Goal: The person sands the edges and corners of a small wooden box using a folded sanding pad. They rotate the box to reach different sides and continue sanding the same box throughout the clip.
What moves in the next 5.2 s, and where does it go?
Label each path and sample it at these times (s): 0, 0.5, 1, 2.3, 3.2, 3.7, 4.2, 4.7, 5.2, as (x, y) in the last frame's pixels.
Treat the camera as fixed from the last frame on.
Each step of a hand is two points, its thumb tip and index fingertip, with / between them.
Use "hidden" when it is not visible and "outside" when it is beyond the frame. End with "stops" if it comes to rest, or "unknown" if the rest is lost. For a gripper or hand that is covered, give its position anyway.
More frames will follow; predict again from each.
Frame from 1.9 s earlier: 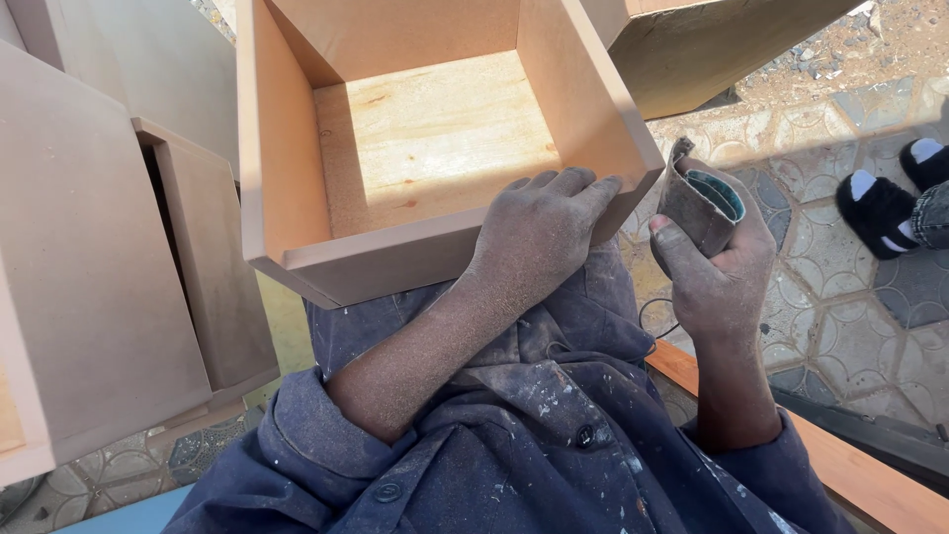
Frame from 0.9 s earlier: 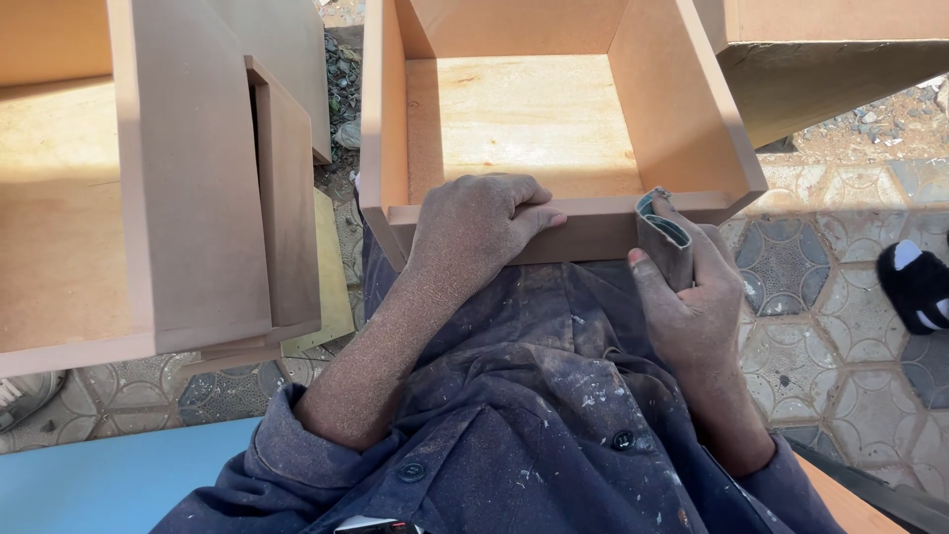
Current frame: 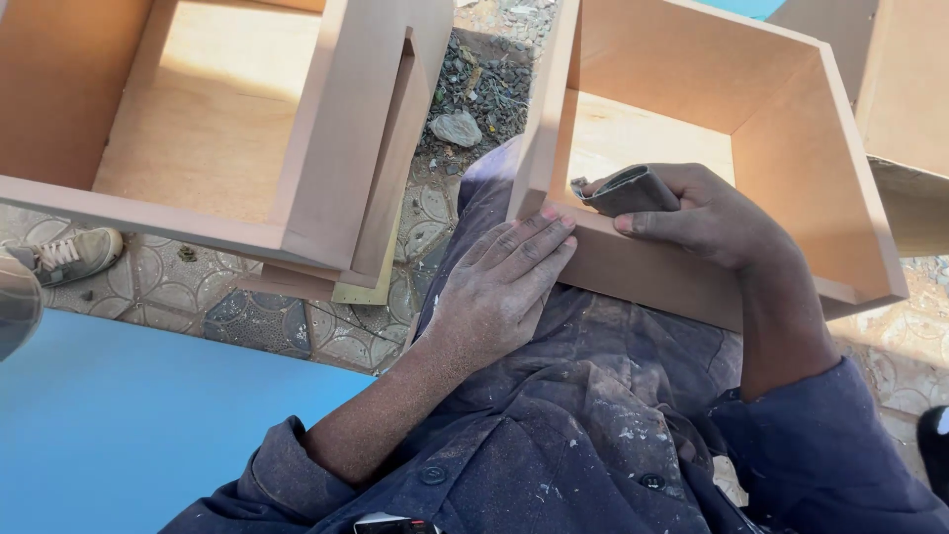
small open wooden box: (690, 160) (679, 155) (682, 150) (693, 177) (699, 194) (707, 203) (706, 199) (707, 207) (734, 188)
folded sanding pad: (629, 193) (604, 212) (594, 240) (620, 297) (627, 306) (632, 311) (631, 309) (650, 311) (752, 279)
left hand: (546, 270)/(576, 242) (567, 160)/(555, 149) (558, 156)/(562, 134) (515, 259)/(508, 219) (520, 279)/(518, 219) (533, 259)/(529, 219) (521, 279)/(526, 224) (560, 248)/(539, 193) (574, 258)/(643, 169)
right hand: (617, 227)/(590, 194) (592, 238)/(567, 202) (621, 289)/(574, 214) (620, 309)/(608, 288) (632, 331)/(615, 300) (637, 338)/(622, 305) (638, 340)/(621, 302) (646, 347)/(635, 300) (737, 310)/(725, 278)

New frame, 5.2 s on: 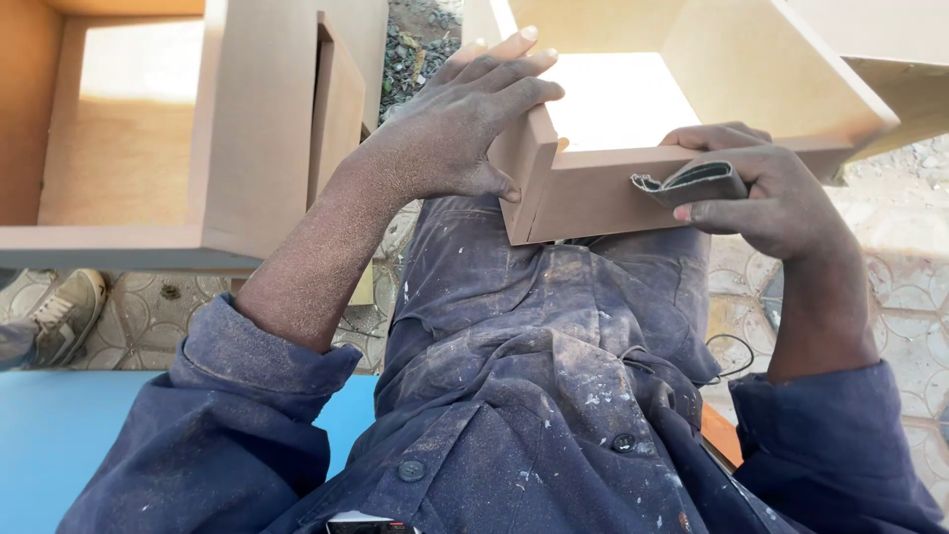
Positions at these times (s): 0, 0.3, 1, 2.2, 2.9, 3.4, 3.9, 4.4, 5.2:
small open wooden box: (652, 92) (635, 59) (611, 42) (643, 20) (645, 21) (657, 13) (669, 11) (672, 3) (629, 25)
folded sanding pad: (692, 184) (725, 178) (755, 228) (722, 204) (740, 198) (806, 175) (766, 174) (848, 182) (813, 260)
left hand: (515, 200)/(558, 92) (567, 220)/(569, 162) (731, 177)/(717, 167) (713, 166)/(683, 145) (714, 168)/(680, 149) (725, 145)/(695, 138) (735, 158)/(702, 137) (799, 134)/(712, 128) (724, 178)/(677, 170)
right hand: (683, 217)/(667, 189) (701, 199)/(695, 182) (718, 239)/(733, 223) (721, 208)/(712, 191) (735, 201)/(726, 184) (779, 186)/(784, 177) (745, 162)/(734, 154) (811, 181)/(810, 177) (784, 247)/(792, 238)

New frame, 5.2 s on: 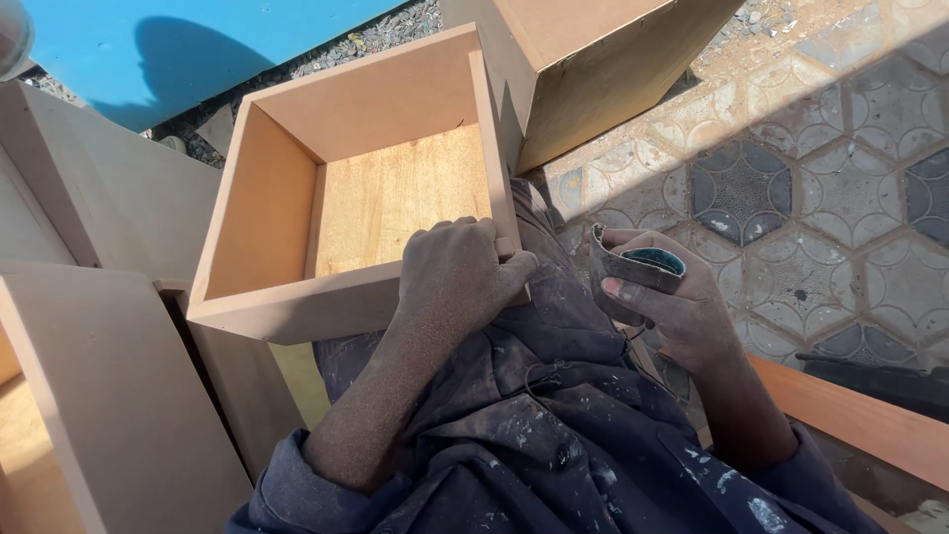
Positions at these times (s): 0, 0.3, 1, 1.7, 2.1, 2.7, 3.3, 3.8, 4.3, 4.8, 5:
small open wooden box: (368, 193) (362, 223) (358, 243) (356, 235) (341, 227) (335, 219) (329, 218) (329, 209) stops
folded sanding pad: (635, 276) (604, 287) (495, 316) (597, 250) (575, 210) (537, 207) (540, 186) (539, 200) (536, 196) (523, 165) (537, 198)
left hand: (521, 257)/(492, 258) (440, 333)/(428, 322) (454, 339)/(436, 325) (512, 250)/(493, 241) (538, 197)/(514, 208) (520, 188)/(501, 202) (518, 186)/(493, 204) (503, 186)/(488, 192) (507, 170)/(486, 189) (500, 145)/(503, 182) (497, 140)/(499, 175)
right hand: (605, 279)/(610, 263) (575, 298)/(577, 281) (508, 340)/(502, 318) (561, 261)/(574, 238) (548, 210)/(567, 191) (525, 209)/(532, 200) (527, 195)/(542, 200) (523, 209)/(531, 208) (518, 196)/(527, 176) (505, 167)/(520, 182) (523, 196)/(528, 184)

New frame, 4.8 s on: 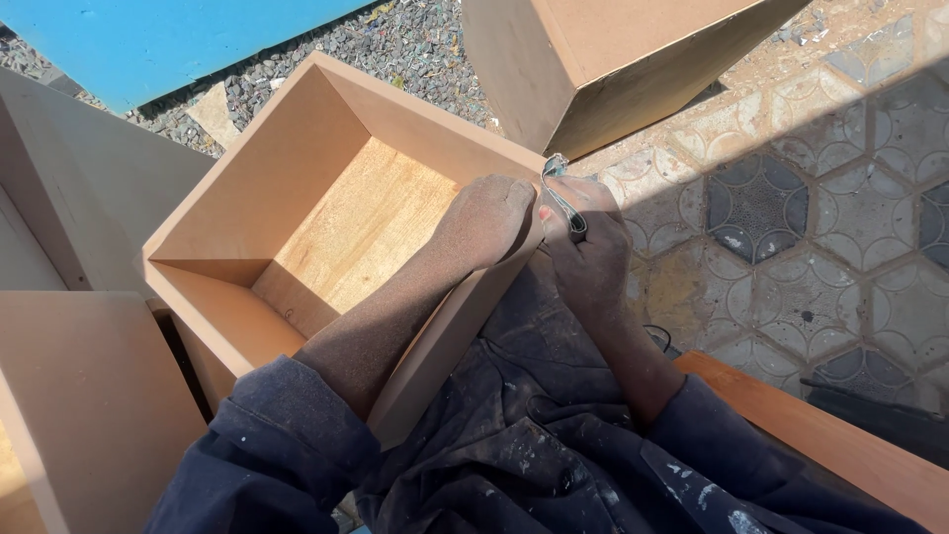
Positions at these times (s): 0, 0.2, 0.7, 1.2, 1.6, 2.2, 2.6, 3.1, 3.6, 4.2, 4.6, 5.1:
folded sanding pad: (562, 200) (570, 230) (558, 185) (562, 223) (572, 213) (572, 229) (565, 230) (550, 223) (541, 263) (573, 274) (563, 270) (572, 233)
left hand: (542, 182)/(538, 217) (540, 178)/(535, 209) (539, 196)/(525, 208) (537, 177)/(531, 210) (539, 184)/(531, 215) (535, 181)/(526, 212) (533, 181)/(526, 212) (534, 187)/(531, 213) (529, 178)/(522, 206) stops
right hand: (543, 203)/(556, 217) (554, 228)/(560, 214) (539, 187)/(548, 162) (545, 225)/(553, 200) (556, 214)/(562, 201) (564, 223)/(565, 237) (545, 226)/(560, 209) (537, 226)/(540, 215) (543, 279)/(538, 263) (588, 280)/(577, 281) (561, 281)/(563, 267) (577, 249)/(565, 233)

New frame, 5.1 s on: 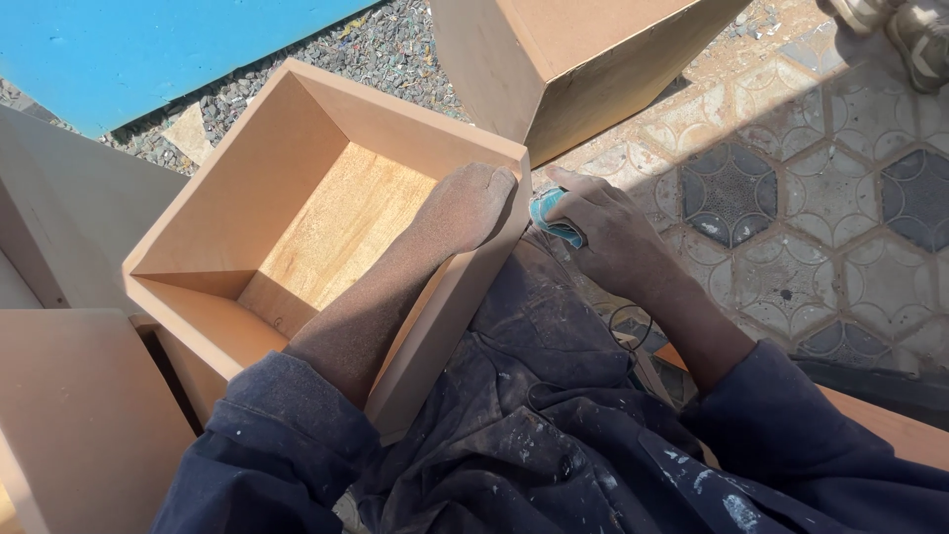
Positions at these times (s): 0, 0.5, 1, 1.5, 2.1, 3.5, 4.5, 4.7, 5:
folded sanding pad: (553, 218) (547, 242) (542, 213) (554, 190) (575, 137) (569, 234) (565, 222) (572, 160) (562, 214)
left hand: (511, 166)/(501, 196) (513, 169)/(506, 200) (509, 176)/(504, 202) (505, 178)/(502, 209) (510, 174)/(505, 202) (528, 176)/(523, 207) (540, 216)/(507, 225) (532, 214)/(506, 218) (531, 216)/(501, 217)
right hand: (559, 234)/(546, 218) (524, 261)/(533, 242) (524, 229)/(543, 209) (563, 216)/(542, 175) (579, 160)/(551, 109) (581, 254)/(554, 214) (553, 238)/(555, 218) (557, 177)/(564, 160) (551, 238)/(552, 223)

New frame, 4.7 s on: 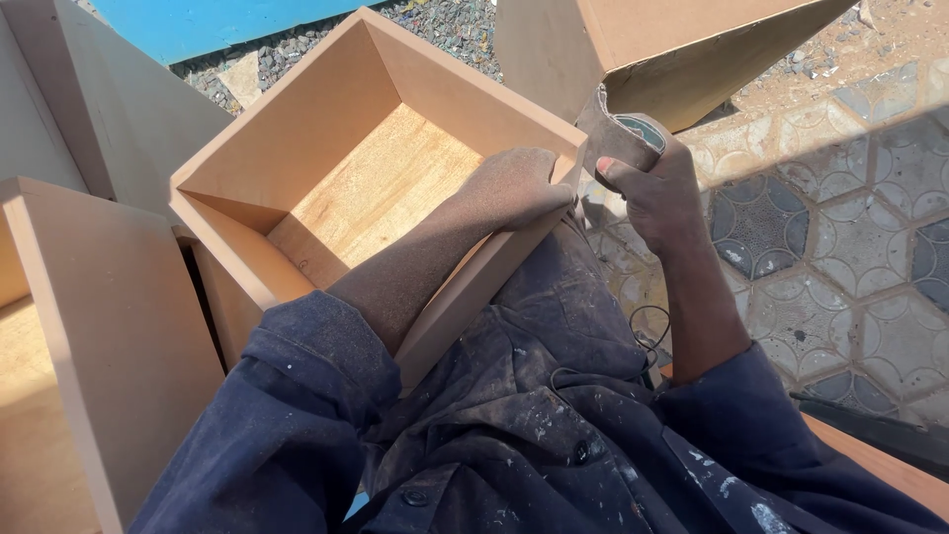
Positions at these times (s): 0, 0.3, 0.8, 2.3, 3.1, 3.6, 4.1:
folded sanding pad: (618, 144) (595, 200) (590, 175) (552, 231) (554, 248) (578, 239) (641, 189)
left hand: (571, 188)/(543, 191) (569, 189)/(538, 189) (573, 189)/(535, 197) (580, 145)/(550, 203) (575, 135)/(547, 192) (546, 111)/(535, 191) (566, 185)/(546, 187)
right hand: (601, 158)/(610, 143) (581, 223)/(584, 208) (570, 184)/(592, 191) (539, 259)/(539, 231) (539, 274)/(544, 254) (549, 260)/(572, 188) (619, 207)/(639, 162)

